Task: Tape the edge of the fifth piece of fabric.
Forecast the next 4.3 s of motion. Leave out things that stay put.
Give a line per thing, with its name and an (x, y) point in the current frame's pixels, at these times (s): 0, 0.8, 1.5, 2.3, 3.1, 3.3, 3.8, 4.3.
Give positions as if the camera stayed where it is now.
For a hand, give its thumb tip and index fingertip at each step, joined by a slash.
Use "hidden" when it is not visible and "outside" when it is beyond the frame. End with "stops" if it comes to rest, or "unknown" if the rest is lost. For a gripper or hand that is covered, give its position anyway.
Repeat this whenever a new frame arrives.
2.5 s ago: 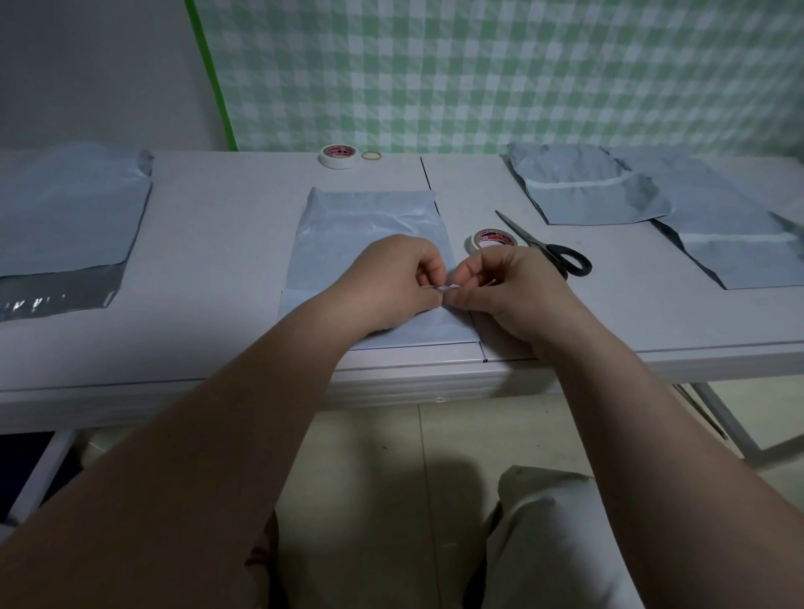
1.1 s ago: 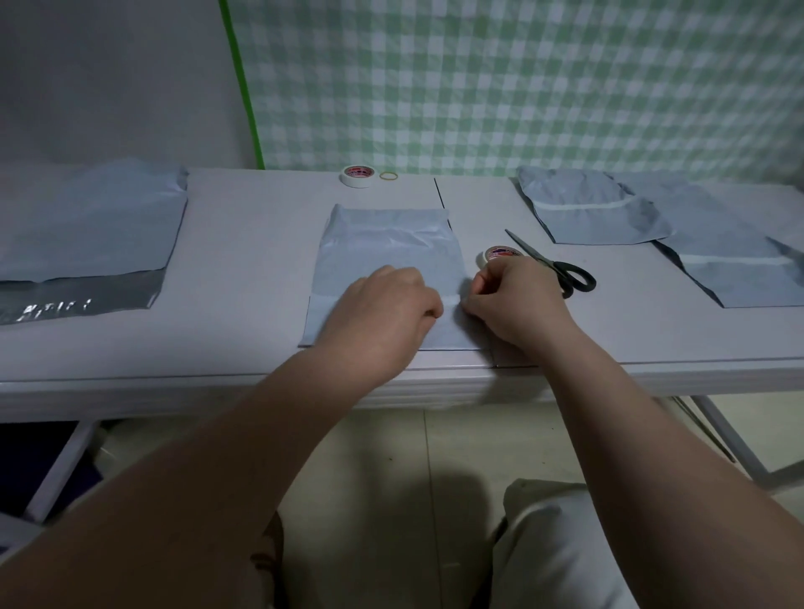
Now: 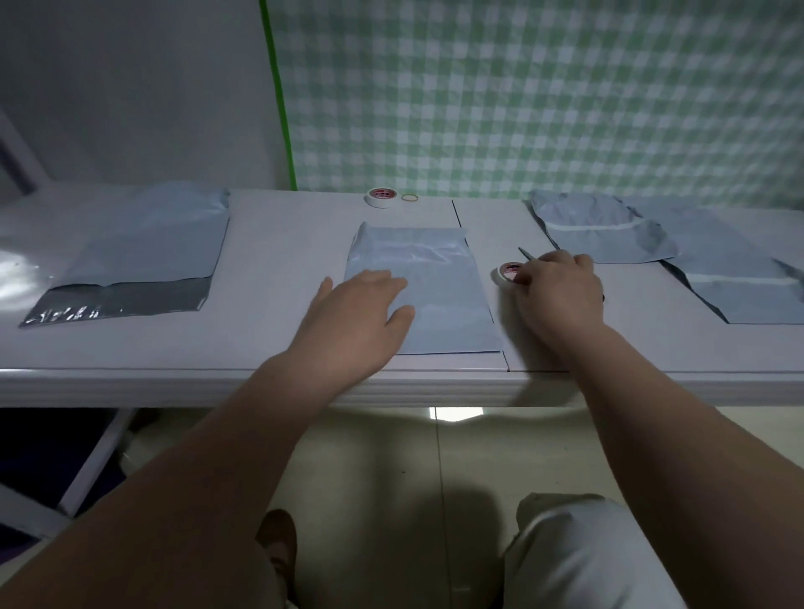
white tape roll: (511, 275) (449, 309) (452, 313) (439, 303) (441, 311) (439, 307) (443, 308) (422, 302)
left hand: (407, 299)/(406, 268) (422, 306)/(445, 298) (433, 313)/(439, 311) (433, 314)/(460, 280) (436, 300)/(443, 307) (415, 283)/(418, 298) (409, 271)/(420, 255) (393, 268)/(397, 286)
right hand: (524, 278)/(521, 277) (470, 296)/(458, 312) (477, 290)/(449, 307) (434, 334)/(417, 295) (442, 317)/(432, 299) (433, 322)/(430, 342) (439, 306)/(446, 338) (418, 291)/(432, 326)

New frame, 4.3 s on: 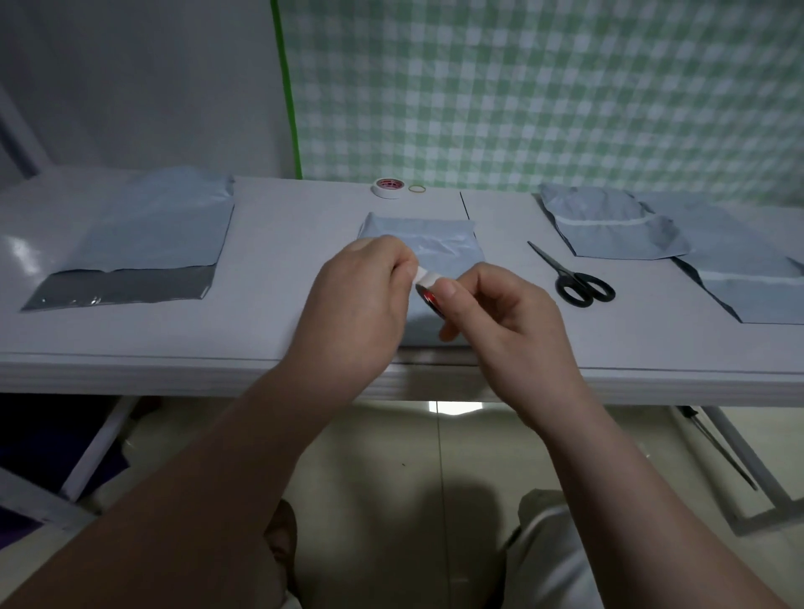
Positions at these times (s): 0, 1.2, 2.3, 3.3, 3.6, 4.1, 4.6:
light blue plastic mailer bag: (425, 257) (425, 257) (425, 257) (376, 293) (384, 240) stops
white tape roll: (433, 294) (409, 271) (410, 278) (404, 276) (389, 274) (385, 275) (383, 277)
left hand: (404, 258)/(406, 277) (352, 280)/(349, 295) (375, 327)/(364, 284) (368, 330)/(356, 285) (369, 331)/(357, 285) (369, 331)/(356, 290) (364, 313)/(358, 285)
right hand: (430, 282)/(442, 318) (383, 260)/(404, 267) (384, 263)/(407, 279) (373, 269)/(395, 278) (367, 280)/(376, 280) stops

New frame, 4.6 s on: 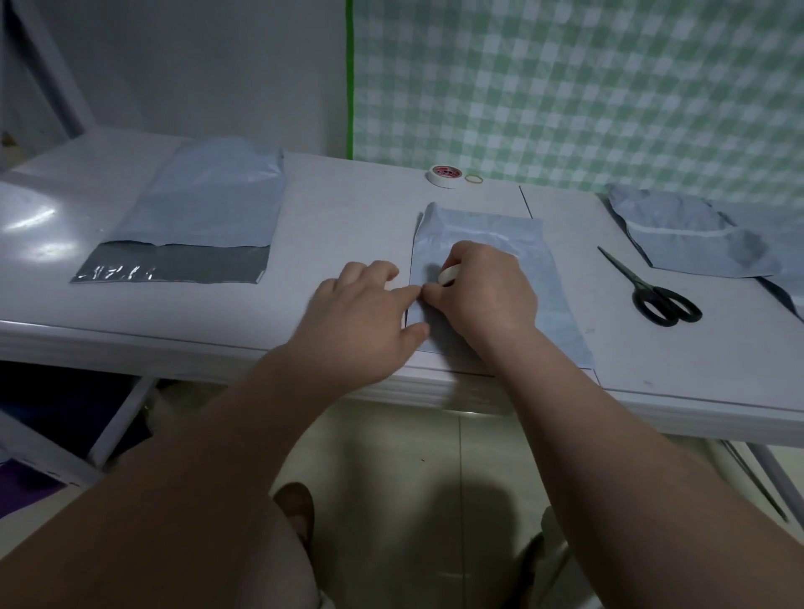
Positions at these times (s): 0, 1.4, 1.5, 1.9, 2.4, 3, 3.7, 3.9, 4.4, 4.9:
light blue plastic mailer bag: (484, 239) (478, 306) (481, 306) (482, 301) (486, 306) (492, 278) stops
white tape roll: (450, 275) (473, 273) (482, 273) (492, 276) (480, 281) (491, 275) (514, 282) stops
left hand: (435, 315)/(422, 282) (452, 322)/(438, 272) (454, 325)/(438, 273) (452, 325)/(445, 274) (465, 322)/(456, 278) (477, 328)/(461, 278) (479, 326)/(463, 275) (478, 325)/(467, 274) (517, 332)/(493, 278) (491, 322)/(465, 280)
right hand: (427, 281)/(441, 272) (485, 260)/(473, 232) (493, 258)/(479, 230) (507, 258)/(484, 232) (492, 266)/(462, 227) (510, 275)/(493, 265) (548, 279)/(532, 273) (557, 280)/(538, 268) (537, 283)/(530, 242) (535, 285)/(522, 250)

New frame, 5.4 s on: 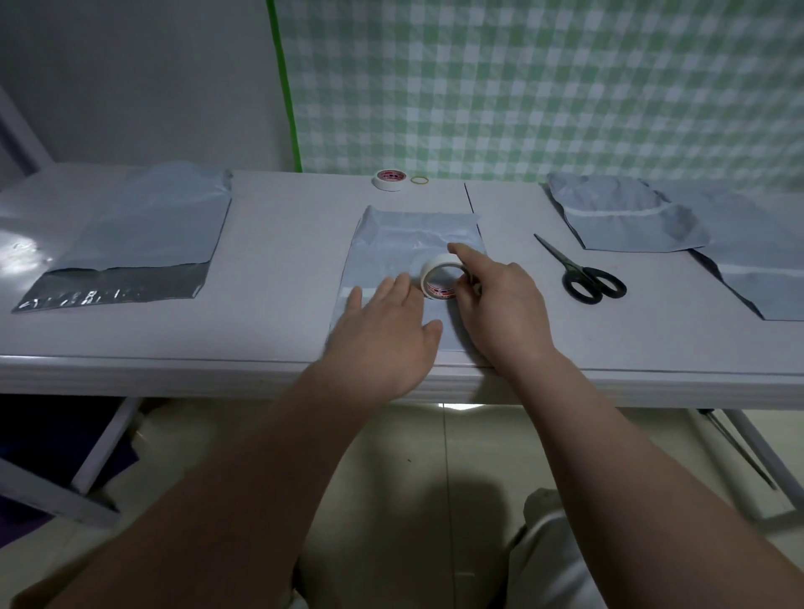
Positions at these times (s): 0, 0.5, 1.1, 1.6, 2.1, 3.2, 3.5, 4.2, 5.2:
light blue plastic mailer bag: (412, 267) (415, 271) (416, 272) (418, 271) (420, 272) (422, 273) (420, 273) (424, 272) (431, 240)
white tape roll: (445, 276) (471, 277) (489, 280) (486, 279) (483, 278) (520, 282) (517, 282) (525, 275) (484, 270)
black-handled scissors: (579, 272) (579, 272) (579, 272) (579, 272) (579, 272) (579, 272) (579, 272) (579, 272) (578, 293)
left hand: (435, 314)/(419, 270) (434, 318)/(416, 275) (432, 317)/(426, 272) (455, 317)/(453, 280) (473, 322)/(455, 278) (477, 320)/(474, 282) (484, 319)/(486, 281) (494, 318)/(483, 293) (471, 273)/(475, 280)
right hand: (458, 275)/(450, 238) (488, 266)/(475, 245) (522, 277)/(495, 256) (498, 277)/(498, 237) (495, 280)/(489, 255) (550, 274)/(534, 244) (545, 273)/(532, 248) (549, 265)/(541, 250) (589, 306)/(623, 295)

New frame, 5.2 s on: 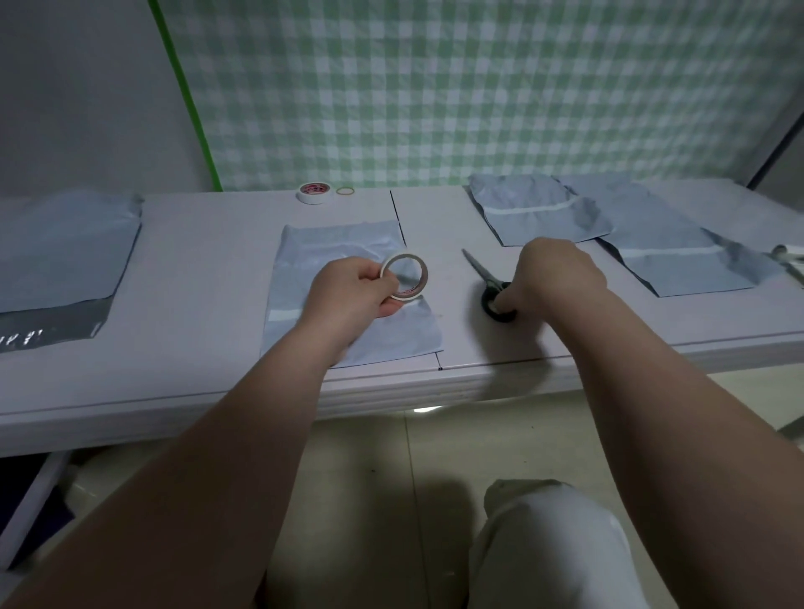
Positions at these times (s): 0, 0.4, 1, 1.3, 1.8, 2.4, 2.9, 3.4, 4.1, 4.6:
light blue plastic mailer bag: (345, 255) (345, 255) (345, 255) (345, 255) (345, 255) (345, 255) (345, 255) (345, 255) (331, 284) (335, 287)
white tape roll: (403, 276) (394, 275) (391, 275) (392, 276) (389, 276) (389, 276) (388, 274) (304, 239) (201, 299) (201, 299)
black-handled scissors: (495, 289) (472, 292) (448, 328) (445, 323) (444, 332) (446, 323) (451, 317) (469, 281) (459, 316) (459, 316)
left hand: (391, 280)/(395, 287) (382, 285)/(386, 280) (378, 281)/(386, 280) (377, 280)/(386, 281) (375, 280)/(386, 285) (375, 279)/(385, 286) (374, 279)/(382, 286) (306, 240)/(313, 260) (303, 296)/(317, 284) (305, 319)/(304, 329)
right hand: (505, 301)/(531, 288) (455, 289)/(473, 326) (457, 308)/(447, 361) (451, 304)/(447, 353) (444, 312)/(450, 354) (438, 302)/(452, 347) (443, 300)/(460, 339) (479, 290)/(503, 303) (370, 317)/(372, 330) (398, 300)/(404, 321)

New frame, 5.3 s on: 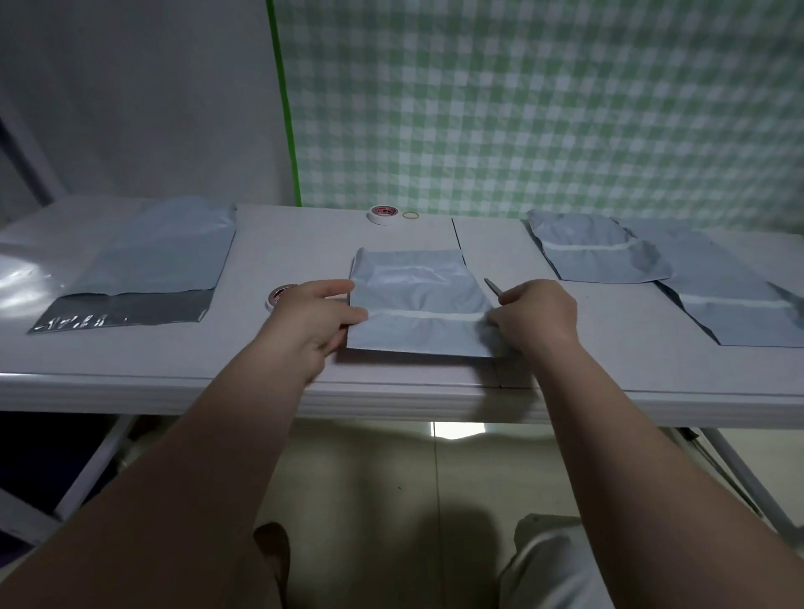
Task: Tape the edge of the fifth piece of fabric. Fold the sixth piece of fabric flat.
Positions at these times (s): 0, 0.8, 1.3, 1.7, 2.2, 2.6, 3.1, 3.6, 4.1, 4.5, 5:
light blue plastic mailer bag: (421, 299) (474, 239) (610, 247) (612, 266) (592, 266) (590, 261) (600, 263) stops
light blue plastic mailer bag: (151, 261) (151, 261) (151, 261) (151, 261) (151, 261) (151, 261) (151, 261) (150, 255) (237, 286) (232, 281) (373, 218)
left hand: (364, 316)/(358, 285) (436, 238)/(437, 210) (582, 246)/(581, 216) (585, 265)/(584, 237) (602, 278)/(576, 243) (590, 283)/(544, 248) (359, 238)/(372, 226) (197, 280)/(189, 272) (212, 205)/(209, 209) (173, 230)/(177, 237) (333, 217)/(349, 211)
right hand: (505, 315)/(498, 307) (523, 253)/(491, 220) (656, 246)/(616, 231) (653, 250)/(625, 236) (592, 255)/(605, 238) (590, 255)/(608, 249) (494, 284)/(490, 285) (402, 268)/(395, 258) (267, 209)/(271, 239) (233, 245)/(217, 232) (373, 195)/(377, 167)

